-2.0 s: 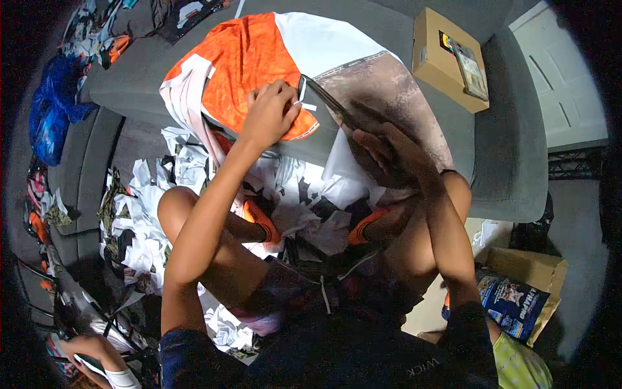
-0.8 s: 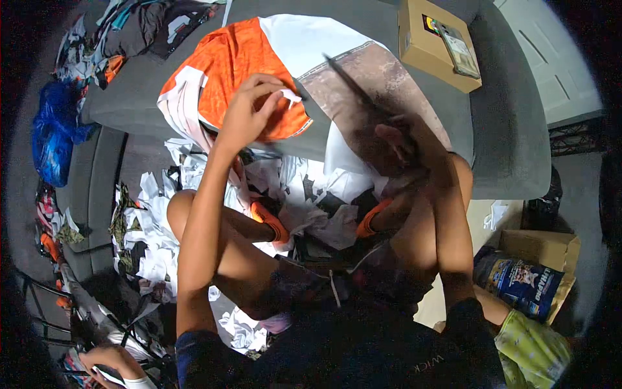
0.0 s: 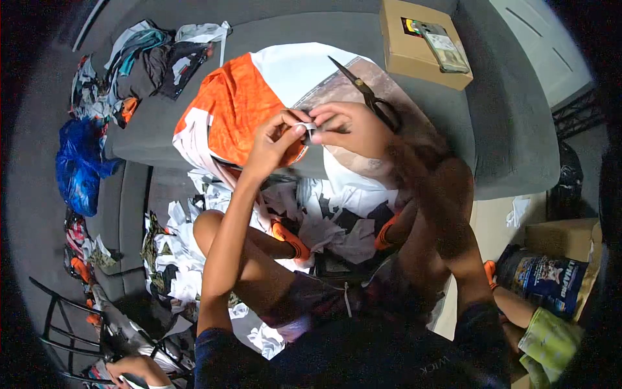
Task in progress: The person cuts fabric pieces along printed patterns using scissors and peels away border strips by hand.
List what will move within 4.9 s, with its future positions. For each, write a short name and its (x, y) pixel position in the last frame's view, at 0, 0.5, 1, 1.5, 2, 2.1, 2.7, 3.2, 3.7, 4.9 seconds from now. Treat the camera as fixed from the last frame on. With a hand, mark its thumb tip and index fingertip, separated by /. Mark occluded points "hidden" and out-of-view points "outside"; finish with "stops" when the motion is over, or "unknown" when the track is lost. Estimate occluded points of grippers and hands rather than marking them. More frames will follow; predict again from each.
thin white fabric strip: (308, 127) (333, 132) (327, 142) (320, 128) (353, 131) (349, 131) (326, 128) (320, 123) (329, 127) (317, 127)
left hand: (303, 129)/(298, 132) (325, 143)/(326, 143) (326, 146)/(328, 153) (306, 133)/(310, 147) (348, 151)/(348, 166) (362, 204)/(366, 209) (322, 142)/(325, 159) (305, 126)/(303, 157) (319, 139)/(314, 166) (291, 129)/(291, 153)
right hand: (325, 132)/(323, 124) (341, 118)/(341, 124) (360, 93)/(354, 97) (336, 131)/(336, 137) (365, 90)/(366, 99) (407, 74)/(407, 84) (329, 117)/(338, 134) (329, 112)/(342, 133) (338, 108)/(350, 129) (335, 110)/(347, 128)

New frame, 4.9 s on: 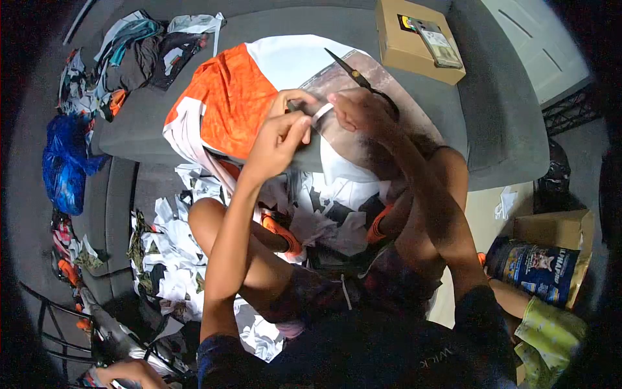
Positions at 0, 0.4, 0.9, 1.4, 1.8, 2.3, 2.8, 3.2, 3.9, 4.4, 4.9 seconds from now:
thin white fabric strip: (322, 112) (312, 112) (310, 111) (308, 105) (293, 127) (297, 124) (290, 116) (254, 119) hidden hidden hidden
left hand: (297, 112)/(295, 137) (276, 104)/(283, 131) (269, 99)/(274, 126) (265, 92)/(268, 116) (252, 88)/(259, 113) (252, 95)/(255, 120) (258, 104)/(264, 135) (239, 107)/(246, 136) (212, 100)/(216, 114) (228, 105)/(232, 115) (236, 101)/(259, 120)
right hand: (338, 96)/(349, 115) (320, 106)/(336, 124) (324, 103)/(334, 123) (323, 107)/(333, 126) (309, 118)/(317, 136) (302, 115)/(321, 133) (313, 112)/(334, 131) (319, 103)/(322, 122) (354, 109)/(358, 125) (369, 95)/(381, 105) (375, 104)/(381, 104)

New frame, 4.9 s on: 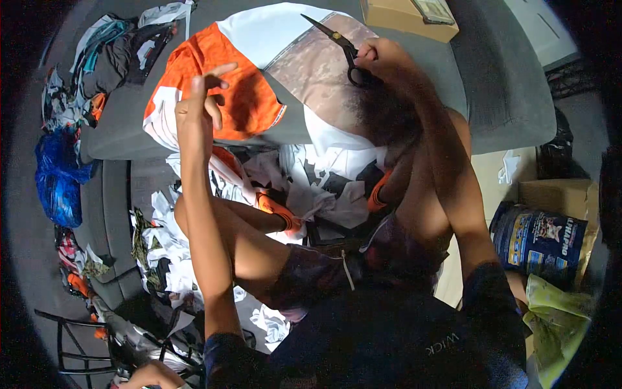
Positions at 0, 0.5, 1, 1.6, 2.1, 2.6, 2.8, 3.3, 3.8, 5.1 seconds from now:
left hand: (198, 80)/(225, 96) (219, 85)/(245, 97) (205, 76)/(230, 79) (239, 77)/(256, 81) (301, 108)/(306, 82) (314, 111)/(311, 87) (307, 107)/(305, 85) (306, 103)/(309, 91) (299, 97)/(300, 77) (305, 106)/(309, 94)
right hand: (360, 65)/(367, 64) (364, 72)/(373, 66) (355, 39)/(361, 53) (360, 34)/(346, 34) (301, 81)/(328, 116) (301, 74)/(328, 110) (299, 69)/(318, 109) (298, 65)/(271, 79) (298, 52)/(275, 65) (299, 96)/(276, 87)

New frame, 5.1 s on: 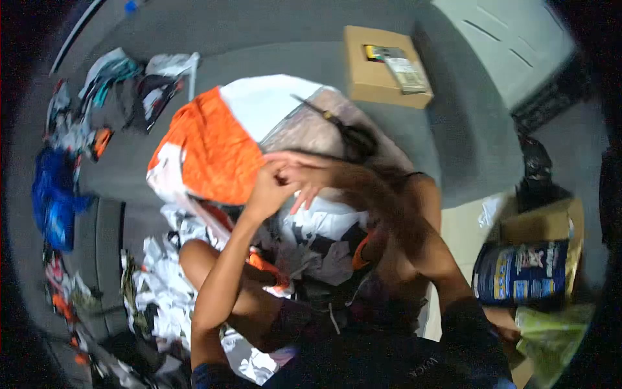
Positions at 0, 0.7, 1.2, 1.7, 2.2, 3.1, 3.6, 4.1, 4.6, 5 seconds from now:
black tailor scissors: (337, 123) (337, 123) (337, 123) (337, 123) (337, 123) (337, 122) (371, 121) (397, 114) (398, 119) (399, 122)
orange, white and tan printed fabric sheet: (269, 128) (269, 128) (269, 128) (269, 128) (269, 128) (269, 128) (269, 128) (284, 122) (277, 133) (270, 149)
left hand: (296, 182)/(299, 172) (277, 182)/(279, 180) (255, 158)/(256, 148) (279, 167)/(283, 154) (294, 176)/(298, 166) (314, 187)/(318, 160) (322, 195)/(323, 163) (293, 167)/(291, 137) (247, 141)/(233, 121) (239, 156)/(223, 144)
right hand: (292, 179)/(272, 165) (280, 172)/(262, 158) (328, 118)/(311, 102) (311, 136)/(285, 129) (297, 136)/(269, 151) (337, 141)/(346, 132) (378, 129)/(386, 127) (407, 124)/(412, 121) (402, 129)/(406, 117) (380, 143)/(382, 138)

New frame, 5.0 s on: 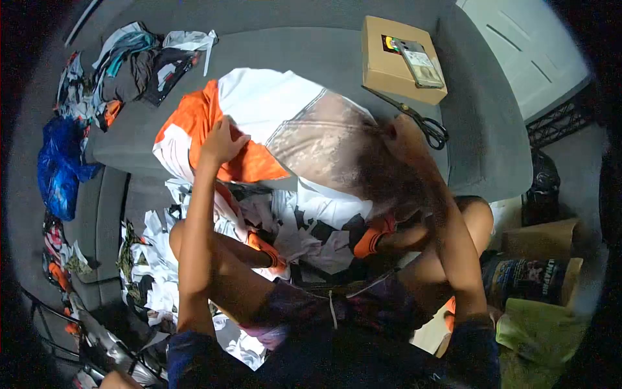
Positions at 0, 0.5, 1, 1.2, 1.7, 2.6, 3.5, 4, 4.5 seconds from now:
black tailor scissors: (411, 114) (411, 114) hidden hidden hidden hidden hidden (494, 193) (395, 113)
orange, white and tan printed fabric sheet: (280, 130) (304, 150) (343, 63) (287, 100) (274, 113) (284, 104) (278, 102) (279, 99) (283, 112)
left hand: (247, 132)/(232, 120) (247, 92)/(246, 86) (160, 102)/(160, 85) (175, 136)/(170, 124) (229, 140)/(224, 113) (226, 138)/(226, 116) (226, 138)/(227, 117) (227, 137)/(229, 113) (265, 162)/(271, 125)
right hand: (390, 134)/(393, 129) (411, 191)/(407, 184) outside (347, 9)/(349, 7) (313, 58)/(310, 44) (436, 171)/(442, 161) (434, 230)/(431, 221) (448, 218)/(463, 210) (406, 140)/(411, 129)

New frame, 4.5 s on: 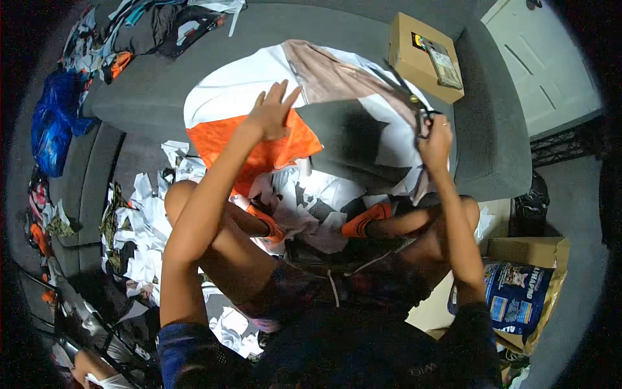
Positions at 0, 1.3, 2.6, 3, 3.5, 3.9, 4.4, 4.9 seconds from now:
black tailor scissors: (416, 103) (315, 49) (361, 177) (356, 174) stops
orange, white and tan printed fabric sheet: (303, 86) (323, 103) (326, 109) (327, 109) (333, 113) (331, 116) stops
left hand: (286, 126)/(300, 90) (296, 107)/(288, 81) (280, 63)/(284, 56) (291, 63)/(291, 55) (311, 92)/(321, 77) (327, 129)/(340, 99) unknown
right hand: (425, 127)/(431, 119) (325, 72)/(329, 62) (361, 203)/(364, 211) stops

